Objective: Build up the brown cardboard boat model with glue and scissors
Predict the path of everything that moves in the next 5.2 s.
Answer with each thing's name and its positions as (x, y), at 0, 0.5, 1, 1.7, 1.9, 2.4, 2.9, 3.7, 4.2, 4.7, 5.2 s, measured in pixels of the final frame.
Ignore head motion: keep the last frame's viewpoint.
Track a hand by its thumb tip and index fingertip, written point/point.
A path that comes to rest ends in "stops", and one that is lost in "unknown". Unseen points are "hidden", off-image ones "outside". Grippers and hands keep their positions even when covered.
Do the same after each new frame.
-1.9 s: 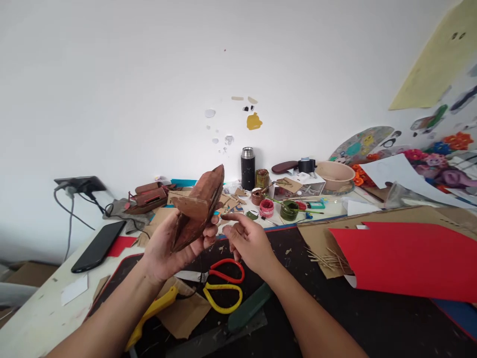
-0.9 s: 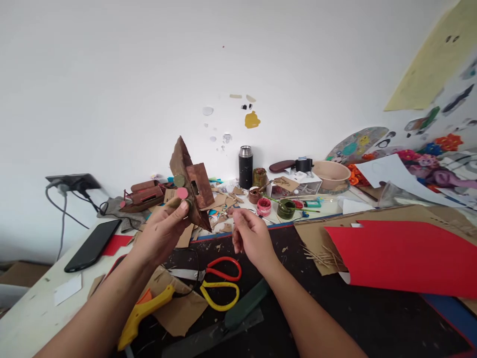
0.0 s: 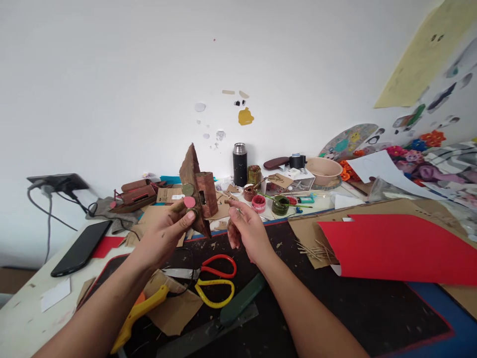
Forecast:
brown cardboard boat model: (198, 191) (198, 191) (199, 194) (201, 204) (204, 203) (202, 201) (120, 168) (115, 189) (121, 221) (129, 268) (131, 165)
scissors with red and yellow handles: (204, 275) (204, 275) (204, 275) (204, 275) (204, 275) (204, 275) (204, 275) (204, 275) (204, 275) (204, 275) (194, 280)
yellow hot glue gun: (137, 312) (137, 312) (137, 312) (137, 312) (137, 312) (137, 312) (137, 312) (113, 313) (99, 314) (58, 334) (51, 327)
left hand: (201, 214)/(206, 202) (203, 215)/(206, 202) (201, 211)/(206, 202) (194, 200)/(208, 200) (198, 204)/(212, 203) (199, 210)/(210, 212) (105, 168)/(124, 166) (73, 215)/(148, 201) unknown
right hand: (229, 206)/(224, 203) (229, 207)/(225, 204) (230, 205)/(223, 206) (235, 200)/(226, 206) (236, 199)/(227, 208) (231, 203)/(224, 212) (199, 243)/(201, 242) unknown

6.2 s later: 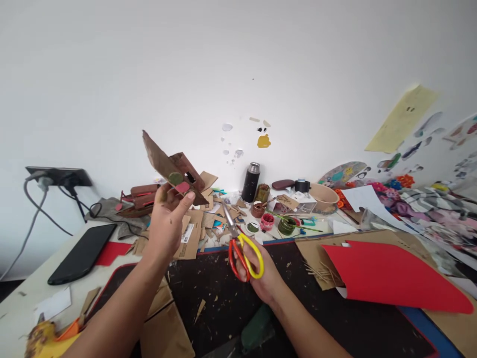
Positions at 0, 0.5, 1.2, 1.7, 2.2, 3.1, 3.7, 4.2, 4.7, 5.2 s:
brown cardboard boat model: (177, 173) (173, 177) (191, 187) (204, 191) (211, 194) (212, 194) (212, 194) (214, 196) stops
scissors with red and yellow handles: (239, 245) (230, 231) (241, 241) (241, 242) (244, 242) (242, 240) (241, 240) (240, 240) (237, 241) (241, 242)
left hand: (194, 192)/(180, 183) (200, 195)/(178, 189) (217, 204)/(191, 195) (226, 213)/(201, 201) (231, 218)/(206, 208) stops
right hand: (242, 243)/(234, 249) (233, 223)/(218, 230) (235, 234)/(215, 234) (220, 237)/(216, 238) (222, 234)/(219, 238) (221, 234)/(220, 239) (222, 234)/(222, 240) (223, 236)/(226, 243) (226, 239)/(224, 242) (219, 236)/(220, 240)

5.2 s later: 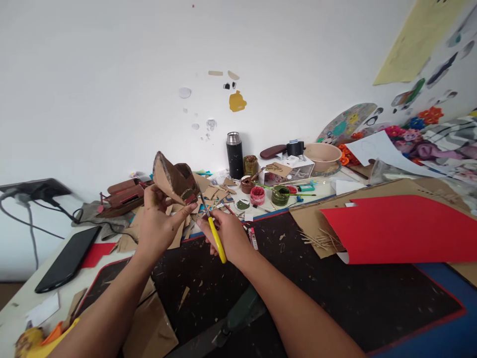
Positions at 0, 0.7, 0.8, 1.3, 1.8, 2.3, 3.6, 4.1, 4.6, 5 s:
brown cardboard boat model: (174, 180) (173, 179) (175, 181) (173, 180) (177, 182) (182, 183) (189, 184) (186, 182) (191, 183) (184, 180)
left hand: (197, 203)/(169, 192) (194, 203)/(168, 190) (196, 204)/(170, 190) (193, 203)/(165, 194) (197, 206)/(171, 192) (198, 208)/(178, 194) (201, 208)/(182, 193) (198, 207)/(178, 191) (200, 209)/(182, 192) (200, 210)/(182, 193)
right hand: (192, 222)/(198, 225) (181, 230)/(195, 229) (182, 228)/(196, 229) (178, 239)/(196, 231) (185, 224)/(198, 230) (192, 217)/(205, 229) (194, 220)/(199, 230) (182, 234)/(198, 231) (186, 225)/(198, 229) (186, 222)/(197, 230)

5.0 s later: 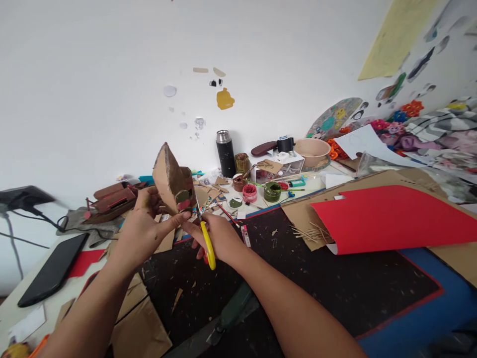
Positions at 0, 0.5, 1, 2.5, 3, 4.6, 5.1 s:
brown cardboard boat model: (172, 181) (190, 192) stops
left hand: (190, 210)/(171, 195) (196, 214)/(179, 195) (197, 213)/(181, 197) (191, 214)/(178, 197) (190, 216)/(175, 199) (192, 220)/(175, 198) unknown
right hand: (176, 223)/(189, 231) (185, 219)/(192, 234) (186, 221)/(192, 238) (174, 235)/(189, 240) (167, 249)/(183, 241) (177, 230)/(191, 247) (184, 229)/(195, 247)

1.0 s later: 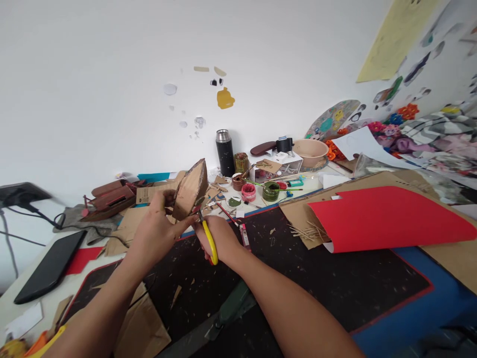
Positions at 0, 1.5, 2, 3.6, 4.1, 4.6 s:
scissors with red and yellow handles: (207, 231) (202, 232) (199, 237) (202, 234) stops
right hand: (185, 219)/(190, 236) (173, 233)/(188, 238) (166, 246)/(182, 239) (176, 228)/(190, 244) (183, 227)/(194, 244) (185, 229)/(193, 246)

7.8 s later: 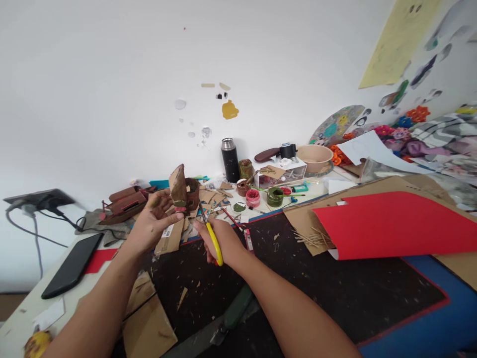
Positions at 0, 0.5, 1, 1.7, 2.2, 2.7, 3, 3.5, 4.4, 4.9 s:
brown cardboard boat model: (183, 190) (186, 186) (181, 190) (172, 187) (165, 186) (169, 188) (173, 190) (175, 191) (173, 190) hidden
right hand: (188, 222)/(201, 236) (187, 225)/(200, 238) (182, 228)/(194, 236) (178, 232)/(189, 235) (182, 227)/(192, 238) (181, 226)/(195, 240) (184, 223)/(193, 238) (183, 225)/(197, 241) (186, 231)/(200, 242) (179, 229)/(192, 240)

